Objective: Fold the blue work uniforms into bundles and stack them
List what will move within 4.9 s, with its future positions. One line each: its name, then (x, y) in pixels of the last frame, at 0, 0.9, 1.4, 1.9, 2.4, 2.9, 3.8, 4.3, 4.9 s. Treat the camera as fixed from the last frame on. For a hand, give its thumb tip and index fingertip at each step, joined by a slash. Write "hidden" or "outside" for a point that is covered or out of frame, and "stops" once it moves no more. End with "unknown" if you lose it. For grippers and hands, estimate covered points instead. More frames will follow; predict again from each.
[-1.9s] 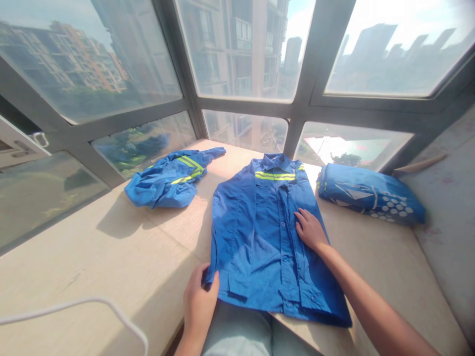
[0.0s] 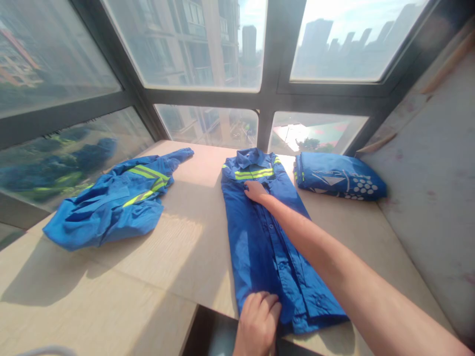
blue work jacket with yellow stripes: (269, 232) (272, 222) (271, 227) (271, 229) (268, 235) (268, 235) (268, 212) (267, 221) (268, 228)
left hand: (276, 319)/(282, 306) (277, 306)/(279, 273) (274, 306)/(279, 273) (271, 305)/(280, 277) (255, 267)/(255, 246) (250, 227)/(246, 216) (258, 214)/(252, 200) (258, 213)/(252, 199) (256, 210)/(252, 197)
right hand: (246, 189)/(243, 185) (239, 201)/(240, 190) (243, 209)/(242, 199) (280, 246)/(272, 234) (282, 238)/(277, 225) (283, 228)/(279, 225) (229, 173)/(227, 169) (236, 179)/(231, 173) (272, 205)/(269, 194)

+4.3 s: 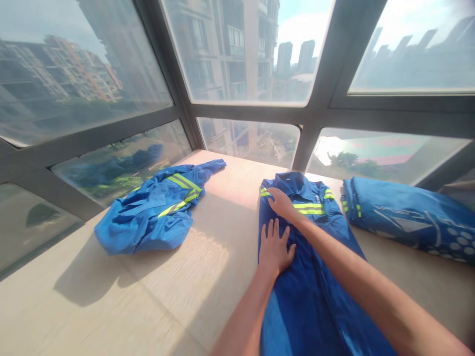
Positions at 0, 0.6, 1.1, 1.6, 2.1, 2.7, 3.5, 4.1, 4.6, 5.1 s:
blue work jacket with yellow stripes: (310, 262) (311, 271) (311, 271) (311, 271) (311, 271) (311, 271) (315, 283) (324, 299) (324, 287) (305, 270)
left hand: (296, 246)/(289, 226) (293, 241)/(288, 223) (288, 229)/(283, 213) (286, 221)/(281, 206) (296, 299)/(299, 280) outside outside outside/(355, 337) unknown
right hand: (271, 198)/(265, 191) (314, 238)/(310, 222) (310, 227)/(308, 213) (312, 219)/(310, 207) (337, 283)/(325, 263) outside outside outside (346, 281)/(348, 279) (365, 254)/(365, 251)

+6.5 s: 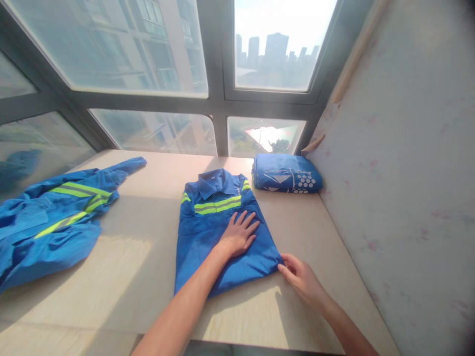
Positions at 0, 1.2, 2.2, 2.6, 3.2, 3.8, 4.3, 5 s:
blue work jacket with yellow stripes: (223, 232) (231, 260) (228, 264) (226, 261) (217, 209) (225, 218) (225, 248) (288, 149)
left hand: (255, 238)/(260, 224) (203, 272)/(204, 250) (175, 278)/(194, 274) (172, 275)/(191, 265) (187, 224)/(184, 220) (184, 231)/(179, 223) (190, 250)/(186, 249) unknown
right hand: (281, 264)/(277, 261) (260, 262)/(252, 243) (272, 248)/(261, 252) (269, 245)/(260, 248) (248, 201)/(247, 202) (259, 212)/(267, 208) (272, 234)/(271, 232) (331, 152)/(335, 151)

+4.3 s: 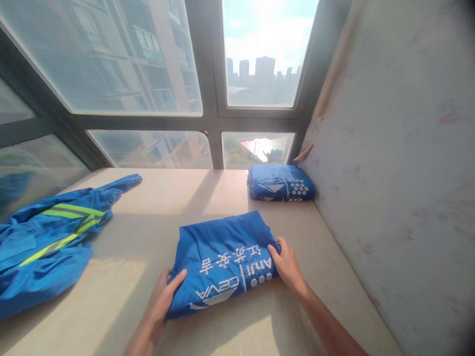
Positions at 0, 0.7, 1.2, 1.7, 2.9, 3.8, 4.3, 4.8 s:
blue work jacket with yellow stripes: (224, 263) (281, 160) (285, 180) stops
blue work jacket with yellow stripes and elastic cuffs: (46, 242) (46, 242) (46, 242) (46, 242) (110, 246) (159, 270) (176, 265) (192, 288)
right hand: (271, 245)/(270, 243) (320, 161)/(323, 160) (294, 219)/(293, 221) (297, 224)/(297, 223) (292, 223)/(294, 225) (210, 261)/(202, 253) (237, 287)/(238, 293) outside

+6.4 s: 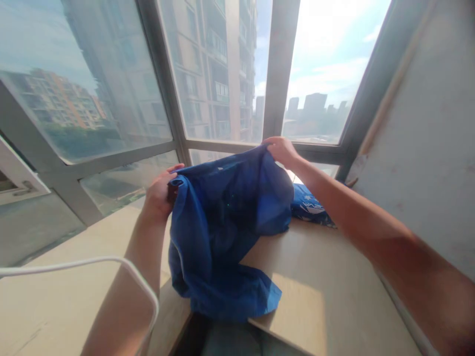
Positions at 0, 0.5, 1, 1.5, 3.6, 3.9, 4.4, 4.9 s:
blue work jacket with yellow stripes and elastic cuffs: (223, 225) (232, 162) (232, 219) (230, 239) (230, 234) (232, 233) (230, 238) (238, 240)
left hand: (181, 185)/(183, 177) (140, 11)/(189, 33) (224, 142)/(219, 136) (233, 244)/(232, 231) (222, 271)/(225, 258) (225, 280)/(232, 260) (194, 294)/(196, 276) (234, 284)/(234, 272)

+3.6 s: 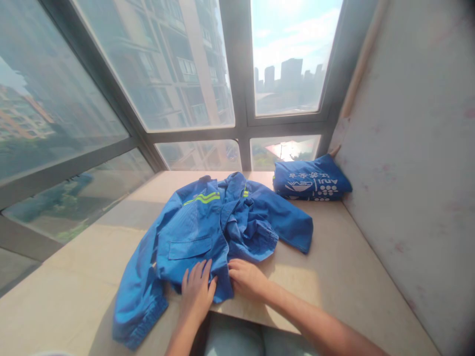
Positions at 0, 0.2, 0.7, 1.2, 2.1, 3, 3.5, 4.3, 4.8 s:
blue work jacket with yellow stripes and elastic cuffs: (214, 235) (214, 235) (214, 240) (222, 241) (226, 224) (226, 228) (223, 229) stops
left hand: (210, 277)/(212, 262) (214, 288)/(219, 265) (180, 314)/(179, 294) (225, 290)/(223, 276) (209, 251)/(212, 255) (221, 262)/(221, 260) (217, 263)/(209, 251) (222, 269)/(223, 264) (219, 271)/(216, 270)
right hand: (233, 278)/(225, 277) (275, 247)/(261, 238) (276, 240)/(266, 223) (284, 239)/(278, 237) (257, 256)/(253, 256) (237, 273)/(234, 271) (232, 262)/(231, 267) (233, 256)/(233, 262) (239, 266)/(237, 261)

